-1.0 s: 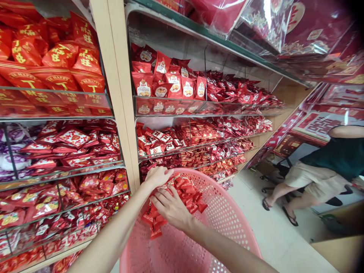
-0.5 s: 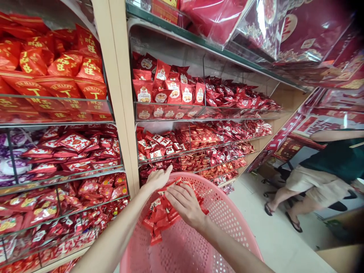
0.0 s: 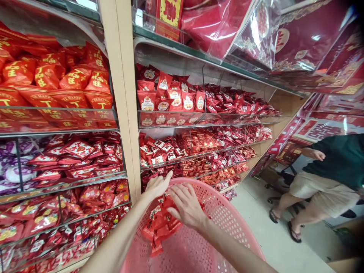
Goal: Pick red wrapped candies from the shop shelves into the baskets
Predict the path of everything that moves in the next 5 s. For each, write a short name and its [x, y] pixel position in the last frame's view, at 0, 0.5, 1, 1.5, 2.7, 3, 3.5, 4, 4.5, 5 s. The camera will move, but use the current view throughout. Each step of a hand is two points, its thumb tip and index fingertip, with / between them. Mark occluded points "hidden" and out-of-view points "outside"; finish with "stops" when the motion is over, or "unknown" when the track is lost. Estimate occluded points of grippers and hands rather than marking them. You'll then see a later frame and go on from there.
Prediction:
pink plastic basket: [191, 241] [172, 232] [174, 229] [180, 243] [193, 251] [193, 250] [184, 239] [177, 229] [177, 231] [180, 237]
red wrapped candy with white label: hidden hidden [156, 141] [190, 206] [162, 258] [162, 262] [154, 257] [151, 248] [150, 249] [151, 255]
left hand: [170, 173]/[166, 187] [165, 173]/[161, 187] [164, 173]/[160, 188] [167, 174]/[161, 187] [180, 175]/[172, 189] [180, 175]/[173, 189] [170, 179]/[162, 188] [168, 178]/[160, 186] stops
right hand: [167, 206]/[167, 190] [152, 146]/[148, 140] [156, 139]/[157, 138] [188, 191]/[188, 195] [171, 270]/[172, 260] outside/[170, 272] [166, 199]/[164, 202] [152, 150]/[145, 142] [149, 148]/[146, 142] [156, 222]/[159, 222]

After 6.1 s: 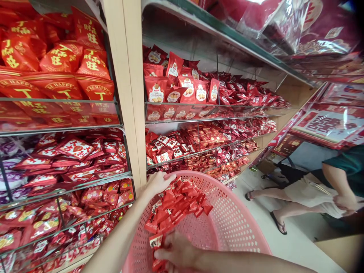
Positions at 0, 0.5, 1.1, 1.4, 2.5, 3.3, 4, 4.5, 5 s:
red wrapped candy with white label: hidden hidden [168, 149] [171, 192] [152, 243] [153, 243] [154, 246] [154, 247] hidden
red wrapped candy with white label: hidden hidden hidden hidden hidden [167, 151] [179, 238] [168, 251] [154, 234]
right hand: [157, 256]/[164, 263] [155, 153]/[162, 160] [164, 147]/[168, 153] [183, 193]/[187, 200] [155, 154]/[162, 161] [165, 156]/[161, 155] [181, 243]/[182, 239] [167, 248]/[169, 251] [152, 236]/[158, 239]

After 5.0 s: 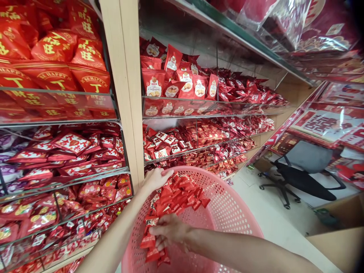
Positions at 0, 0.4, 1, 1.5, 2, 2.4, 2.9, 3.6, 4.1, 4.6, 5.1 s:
pink plastic basket: [191, 231] [191, 228] [186, 219] [188, 219] [190, 228] [192, 230] [193, 229] [190, 223] stops
red wrapped candy with white label: hidden hidden hidden [164, 130] [179, 188] [171, 229] [150, 227] [150, 217] stops
right hand: [149, 230]/[154, 232] [149, 229]/[162, 233] [146, 129]/[145, 127] [163, 127]/[163, 130] [187, 188]/[181, 181] [181, 231]/[179, 225] [157, 238]/[161, 230] [155, 220]/[162, 227] [148, 143]/[151, 142] [145, 143]/[147, 142] [172, 147]/[174, 152]

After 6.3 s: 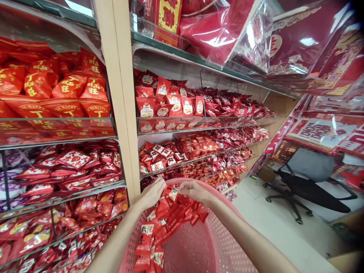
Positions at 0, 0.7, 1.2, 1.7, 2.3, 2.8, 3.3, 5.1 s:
red wrapped candy with white label: [172, 196] [166, 216] [150, 222] [150, 220] [149, 220] [150, 221] [150, 222] hidden
red wrapped candy with white label: hidden hidden hidden hidden hidden [147, 155] [164, 193] hidden
left hand: [166, 184]/[166, 189] [162, 176]/[166, 180] [162, 175]/[167, 182] [165, 180]/[168, 187] [166, 180]/[170, 185] [166, 181]/[168, 186] [162, 177]/[168, 186] unknown
right hand: [176, 190]/[179, 193] [165, 206]/[168, 205] [147, 211]/[149, 214] [159, 165]/[162, 170] [144, 175]/[138, 162] [149, 153]/[149, 155] [165, 180]/[167, 181] [148, 157]/[149, 148]

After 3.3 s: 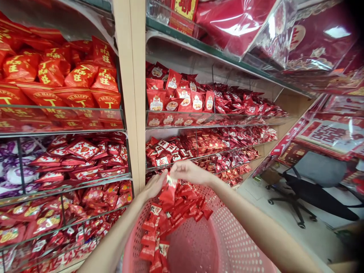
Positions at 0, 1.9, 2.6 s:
pink plastic basket: [192, 241] hidden [190, 232]
red wrapped candy with white label: [169, 188] hidden [155, 205]
right hand: [171, 175]/[172, 176] [154, 152]/[155, 143] [198, 186]/[197, 179]

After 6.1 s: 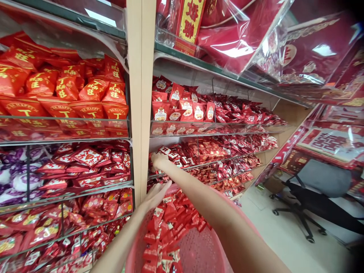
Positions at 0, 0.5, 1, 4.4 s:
right hand: [153, 172]/[153, 158] [153, 166]/[150, 159] [156, 155]/[157, 151] [156, 158]/[154, 153]

